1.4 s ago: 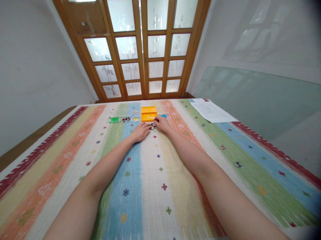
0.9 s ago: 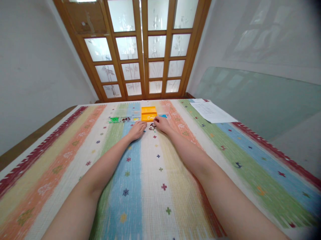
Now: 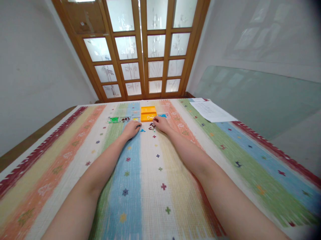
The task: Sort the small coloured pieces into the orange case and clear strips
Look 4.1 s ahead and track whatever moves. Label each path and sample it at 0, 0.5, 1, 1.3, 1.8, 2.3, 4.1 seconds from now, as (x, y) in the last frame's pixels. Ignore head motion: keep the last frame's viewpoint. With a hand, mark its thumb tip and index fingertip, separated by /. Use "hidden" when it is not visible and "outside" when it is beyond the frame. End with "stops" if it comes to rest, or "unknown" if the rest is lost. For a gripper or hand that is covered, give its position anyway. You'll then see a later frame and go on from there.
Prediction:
left hand: (140, 128)/(142, 127) (137, 126)/(137, 128) (136, 126)/(135, 128) (134, 125)/(135, 125) (115, 117)/(116, 116) unknown
right hand: (154, 121)/(153, 122) (154, 121)/(153, 123) (154, 122)/(153, 124) (154, 122)/(153, 123) (154, 122)/(153, 123) (154, 121)/(153, 123) (171, 114)/(170, 115)

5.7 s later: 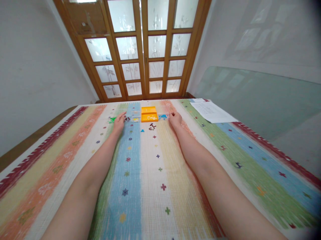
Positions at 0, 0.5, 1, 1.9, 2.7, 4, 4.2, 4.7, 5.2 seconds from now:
left hand: (124, 116)/(126, 113) (118, 119)/(119, 115) (150, 131)/(153, 128) (140, 123)/(143, 121) (137, 126)/(139, 124) (122, 117)/(124, 116) (121, 117)/(123, 115) (124, 117)/(127, 116) (128, 119)/(131, 118)
right hand: (171, 114)/(169, 117) (163, 116)/(162, 117) (162, 116)/(161, 118) (155, 120)/(155, 121) (152, 123)/(151, 125) (151, 124)/(151, 126) (150, 125)/(150, 127) (144, 132)/(145, 131) (144, 131)/(144, 131)

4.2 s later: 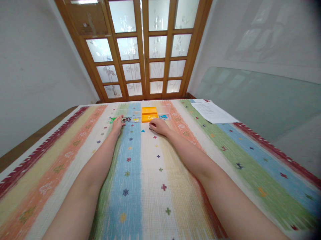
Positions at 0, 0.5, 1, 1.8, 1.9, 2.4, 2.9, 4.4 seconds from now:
left hand: (122, 117)/(123, 115) (125, 117)/(127, 117) (128, 119)/(131, 118) (134, 121)/(136, 120) (134, 121)/(136, 119) (136, 122)/(138, 120) (144, 127)/(146, 128) (148, 131)/(151, 131)
right hand: (151, 125)/(151, 127) (145, 132)/(145, 132) (144, 131)/(145, 131) (145, 130)/(145, 131) (146, 131)/(145, 131) (146, 130)/(146, 131) (165, 114)/(164, 115) (164, 115)/(163, 116)

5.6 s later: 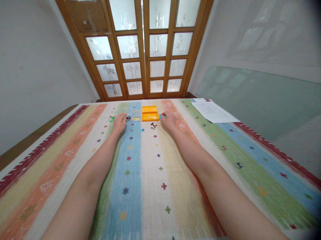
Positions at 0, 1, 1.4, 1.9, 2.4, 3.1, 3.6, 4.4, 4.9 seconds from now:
left hand: (125, 117)/(127, 116) (128, 118)/(130, 117) (132, 120)/(134, 119) (145, 126)/(147, 126) (149, 131)/(152, 129) (151, 131)/(155, 130) (150, 130)/(154, 129) (121, 117)/(123, 114) (123, 118)/(123, 114)
right hand: (163, 115)/(161, 116) (142, 133)/(140, 133) (149, 123)/(148, 124) (170, 113)/(169, 113) (172, 115)/(170, 114) (171, 115)/(169, 114) stops

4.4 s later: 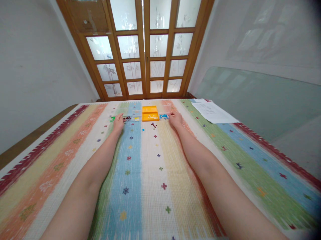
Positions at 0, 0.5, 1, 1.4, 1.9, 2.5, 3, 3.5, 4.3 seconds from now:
left hand: (122, 117)/(123, 114) (123, 118)/(123, 114) (125, 117)/(126, 114) (148, 129)/(151, 127) (156, 134)/(158, 129) (155, 131)/(157, 129) (133, 117)/(135, 115) (127, 118)/(128, 116) (127, 119)/(129, 116)
right hand: (170, 115)/(169, 116) (170, 115)/(168, 115) (162, 117)/(160, 117) (159, 118)/(157, 118) (160, 118)/(158, 118) (159, 118)/(158, 118) (159, 118)/(157, 119) (146, 129)/(144, 130) (146, 131)/(143, 131)

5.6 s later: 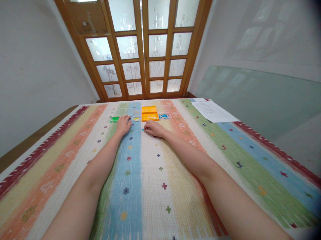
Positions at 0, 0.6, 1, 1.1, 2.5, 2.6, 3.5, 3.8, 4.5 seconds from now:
left hand: (131, 121)/(132, 117) (141, 124)/(143, 122) (153, 133)/(156, 131) (152, 133)/(156, 131) (129, 120)/(131, 117) (132, 121)/(133, 118) (152, 131)/(154, 127) (149, 129)/(152, 129) (151, 130)/(155, 127)
right hand: (146, 130)/(145, 131) (169, 113)/(168, 114) (170, 114)/(169, 113) (170, 114)/(168, 113) (165, 115)/(164, 115) (164, 115)/(163, 116) (160, 117)/(158, 117) stops

